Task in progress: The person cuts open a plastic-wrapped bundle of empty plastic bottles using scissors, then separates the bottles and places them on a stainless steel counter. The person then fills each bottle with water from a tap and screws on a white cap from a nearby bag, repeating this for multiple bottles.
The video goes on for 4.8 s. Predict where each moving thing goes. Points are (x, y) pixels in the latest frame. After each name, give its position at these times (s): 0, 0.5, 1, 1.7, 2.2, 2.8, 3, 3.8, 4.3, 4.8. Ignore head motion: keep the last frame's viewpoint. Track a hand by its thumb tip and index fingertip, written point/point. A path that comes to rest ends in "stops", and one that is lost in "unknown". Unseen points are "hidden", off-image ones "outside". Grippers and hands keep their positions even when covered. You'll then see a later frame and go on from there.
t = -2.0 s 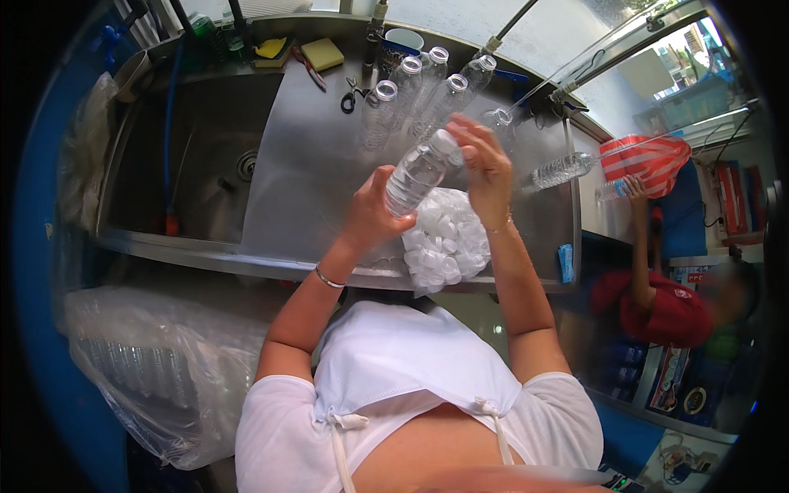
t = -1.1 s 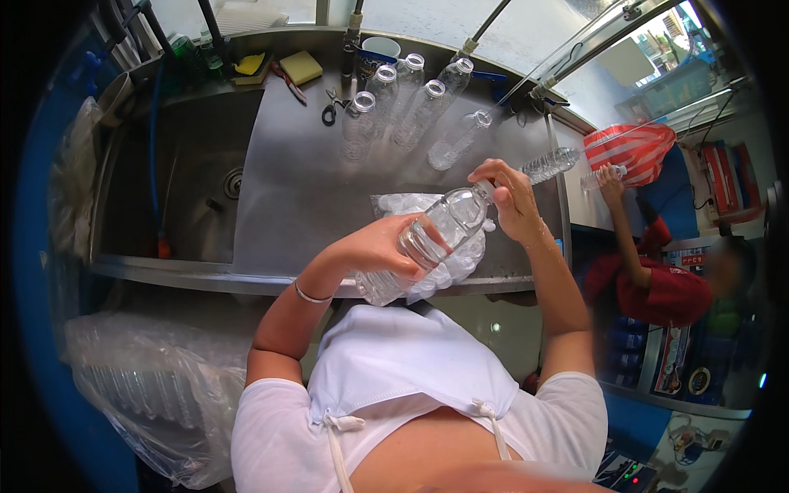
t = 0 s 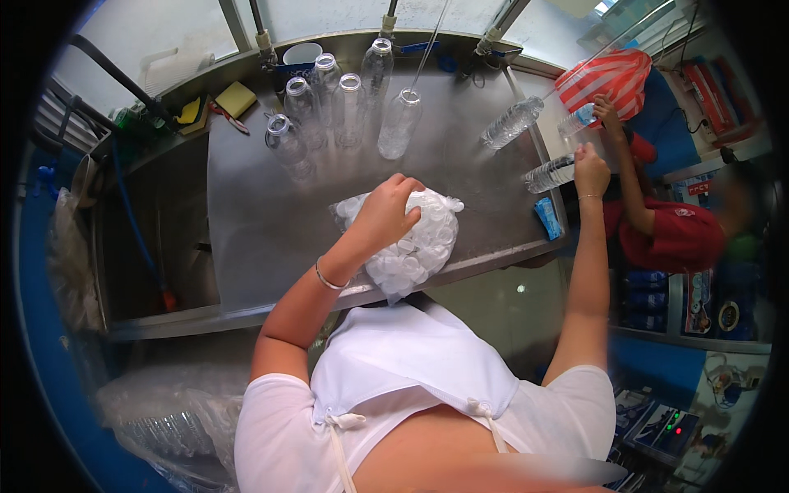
clear plastic bottle: (554, 174) (595, 138) stops
clear plastic bottle: (512, 123) (512, 123) (523, 116) (463, 117) (463, 117) (463, 117) (463, 117) (463, 117) hidden hidden
clear plastic bottle: (288, 147) (288, 147) (288, 147) (288, 147) (287, 145) (478, 152) (516, 132) (520, 113) (517, 112) (513, 120)
white bottle cap: (543, 141) (618, 123) (618, 123) (618, 123) (618, 123) (618, 123) (618, 123) (618, 123) hidden hidden
white bottle cap: hidden hidden (503, 168) (526, 110) (518, 129) (505, 159) (499, 171) (500, 185) (482, 98) hidden
left hand: (415, 210)/(418, 192) (436, 182)/(437, 169) (515, 141)/(506, 105) (431, 174)/(434, 143) (313, 146)/(261, 129) (468, 176)/(464, 118) (467, 182)/(475, 143) (497, 189)/(503, 174) (478, 97)/(479, 87) (484, 93)/(493, 86)
right hand: (576, 145)/(583, 152) (398, 252)/(401, 242) (499, 165)/(505, 158) (526, 114)/(523, 99) (473, 97)/(471, 78) (465, 160)/(491, 117) (511, 122)/(539, 105) (511, 108)/(537, 98) (520, 103)/(545, 98) (514, 103)/(538, 98)

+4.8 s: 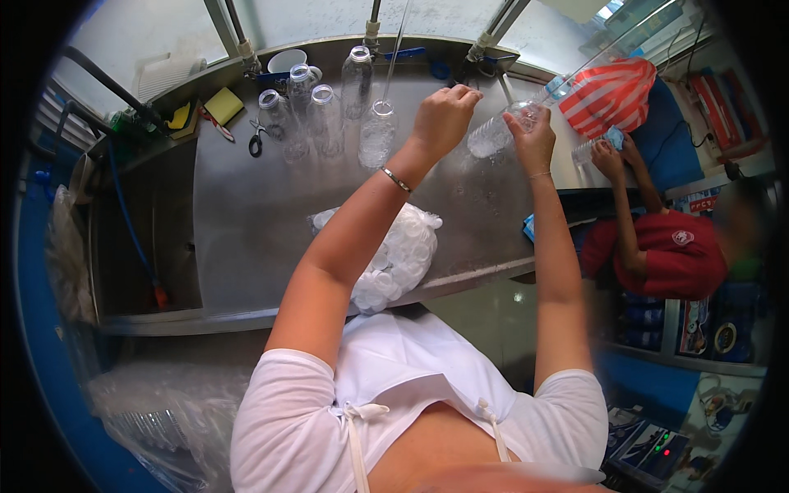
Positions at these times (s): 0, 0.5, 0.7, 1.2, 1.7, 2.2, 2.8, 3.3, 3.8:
clear plastic bottle: hidden hidden hidden hidden (465, 124) (452, 144) (326, 286) (337, 261) (425, 246)
clear plastic bottle: (503, 131) (500, 162) (509, 155) (501, 145) (501, 136) stops
white bottle cap: hidden hidden hidden hidden hidden (483, 108) (395, 190) (374, 203) hidden
left hand: (469, 103)/(478, 96) (470, 114)/(483, 98) (467, 115)/(478, 102) (474, 112)/(481, 105) (465, 115)/(465, 76) (456, 176)/(429, 120) (312, 302)/(391, 280) (352, 288)/(349, 247) (428, 287)/(420, 213)
right hand: (503, 114)/(531, 108) (506, 118)/(489, 132) (505, 140)/(482, 145) (497, 127)/(526, 118) (468, 113)/(468, 95) (471, 115)/(476, 93) (401, 193)/(387, 167) (371, 173)/(379, 190) (466, 189)/(473, 190)

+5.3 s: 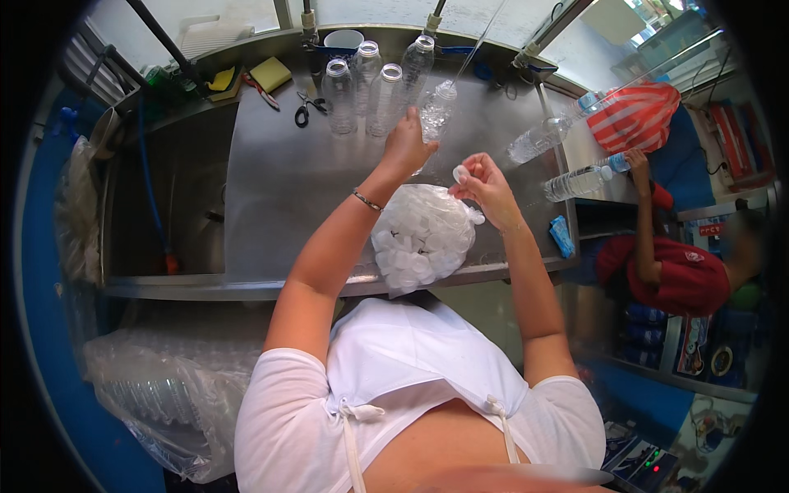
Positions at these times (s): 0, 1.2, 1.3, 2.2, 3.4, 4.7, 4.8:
clear plastic bottle: (434, 113) (436, 118) (436, 116) (340, 130) (312, 123) stops
clear plastic bottle: (385, 100) (385, 100) (385, 100) (383, 99) (429, 120) (501, 128) (476, 147)
white bottle cap: (461, 174) (480, 106) (477, 99) (335, 109) (304, 101) stops
left hand: (437, 147)/(412, 111) (435, 149)/(413, 113) (435, 149)/(413, 113) (360, 149)/(324, 126) (339, 139)/(303, 119) stops
right hand: (462, 174)/(460, 167) (476, 109)/(484, 95) (475, 104)/(481, 89) (370, 96)/(398, 54) (423, 107)/(450, 87) (473, 106)/(432, 122) (473, 98)/(443, 115)

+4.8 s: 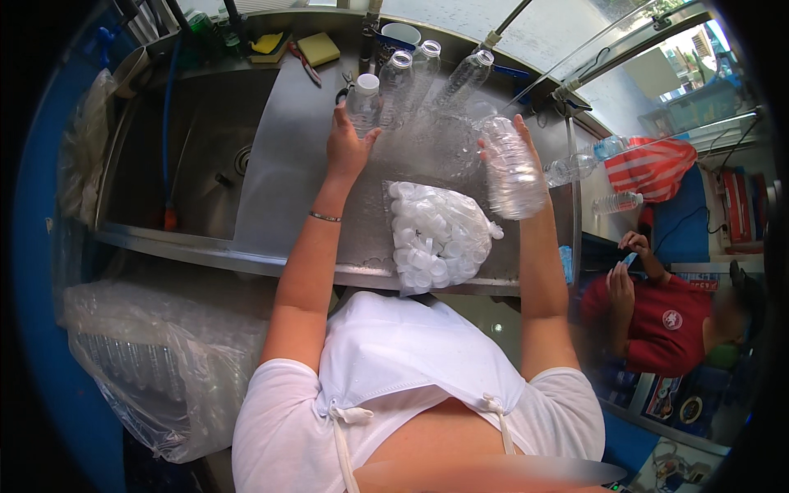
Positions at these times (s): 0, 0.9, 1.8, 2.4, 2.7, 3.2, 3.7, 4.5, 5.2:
clear plastic bottle: (362, 106) (440, 196) (430, 265) (455, 254) (531, 237) (593, 210) stops
clear plastic bottle: (509, 166) (475, 132) stops
plastic bag of white caps: (439, 237) (439, 237) (439, 237) (439, 237) (439, 237) (446, 238) (436, 236) (454, 235) (460, 231)
white bottle cap: (367, 83) (474, 143) (503, 217) (598, 205) (620, 203) (638, 201) (638, 203) (638, 203) hidden
left hand: (379, 129)/(348, 101) (443, 236)/(439, 199) (412, 280)/(454, 272) (452, 281)/(457, 241) (477, 269)/(486, 217) (428, 238)/(432, 213) (416, 252)/(425, 233) (384, 262)/(387, 252) (384, 261)/(385, 250)
right hand: (519, 121)/(484, 130) (496, 141)/(466, 127) (505, 201)/(487, 200) (506, 196)/(503, 204) (578, 214)/(580, 225) (612, 194)/(621, 190) (449, 236)/(447, 231) (477, 243)/(480, 225) (486, 232)/(491, 221)

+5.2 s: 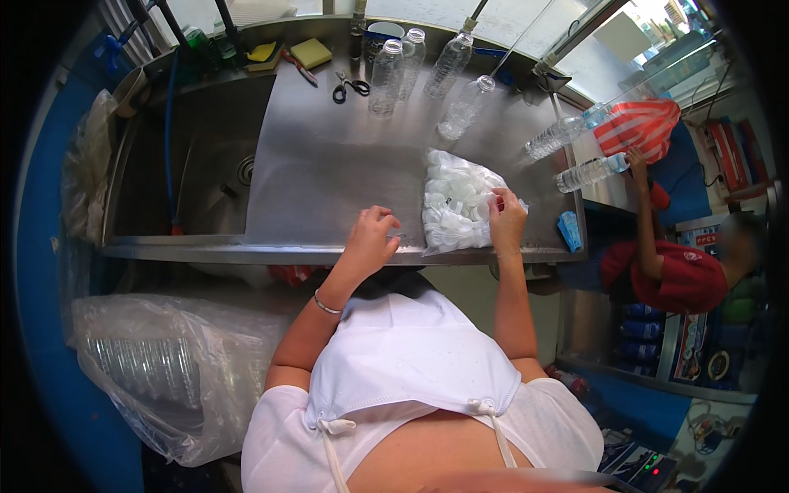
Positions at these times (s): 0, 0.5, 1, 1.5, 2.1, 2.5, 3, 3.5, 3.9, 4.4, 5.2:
clear plastic bottle: (386, 78) (386, 78) (386, 78) (386, 78) (386, 78) (395, 79) (453, 71) (483, 45) stops
white bottle cap: hidden hidden (517, 207) (486, 210) hidden hidden hidden hidden hidden hidden hidden
left hand: (396, 239)/(396, 227) (409, 245)/(410, 232) (418, 248)/(421, 235) (417, 248)/(420, 235) (389, 129)/(368, 97) (391, 112)/(370, 89) (425, 117)/(410, 94) (449, 175)/(452, 160) (442, 158)/(441, 140) (440, 158)/(438, 140) (467, 133)/(447, 100)
right hand: (491, 202)/(494, 191) (505, 205)/(510, 196) (507, 214)/(517, 213) (479, 220)/(487, 218) (497, 209)/(492, 195) (476, 209)/(465, 193) (469, 209)/(461, 195) (481, 203)/(470, 187) (480, 208)/(467, 192) (474, 207)/(462, 192) (470, 206)/(460, 194)

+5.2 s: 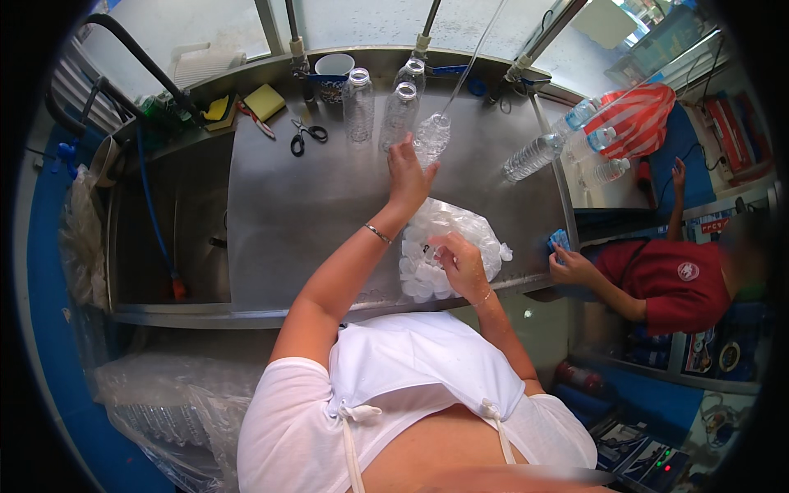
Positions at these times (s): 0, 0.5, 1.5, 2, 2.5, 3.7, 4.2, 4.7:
clear plastic bottle: (429, 141) (430, 141) (427, 137) (415, 141) (407, 137) (379, 152) (324, 133) (324, 137)
clear plastic bottle: (399, 116) (399, 116) (399, 116) (399, 116) (399, 116) (392, 111) (421, 145) (415, 140)
white bottle cap: hidden hidden (449, 170) (440, 155) (430, 139) (386, 126) (321, 111) (321, 110)
left hand: (436, 166)/(409, 135) (436, 167)/(409, 139) (429, 169)/(403, 141) (417, 177)/(392, 146) (410, 174)/(381, 144) (390, 177)/(360, 153) (346, 152)/(305, 138) (355, 180)/(332, 157)
right hand: (443, 252)/(430, 243) (436, 253)/(424, 247) (445, 166)/(440, 158) (421, 150)/(411, 142) (435, 142)/(422, 125) (391, 120)/(410, 89) (423, 146)/(443, 114) (426, 139)/(447, 108)

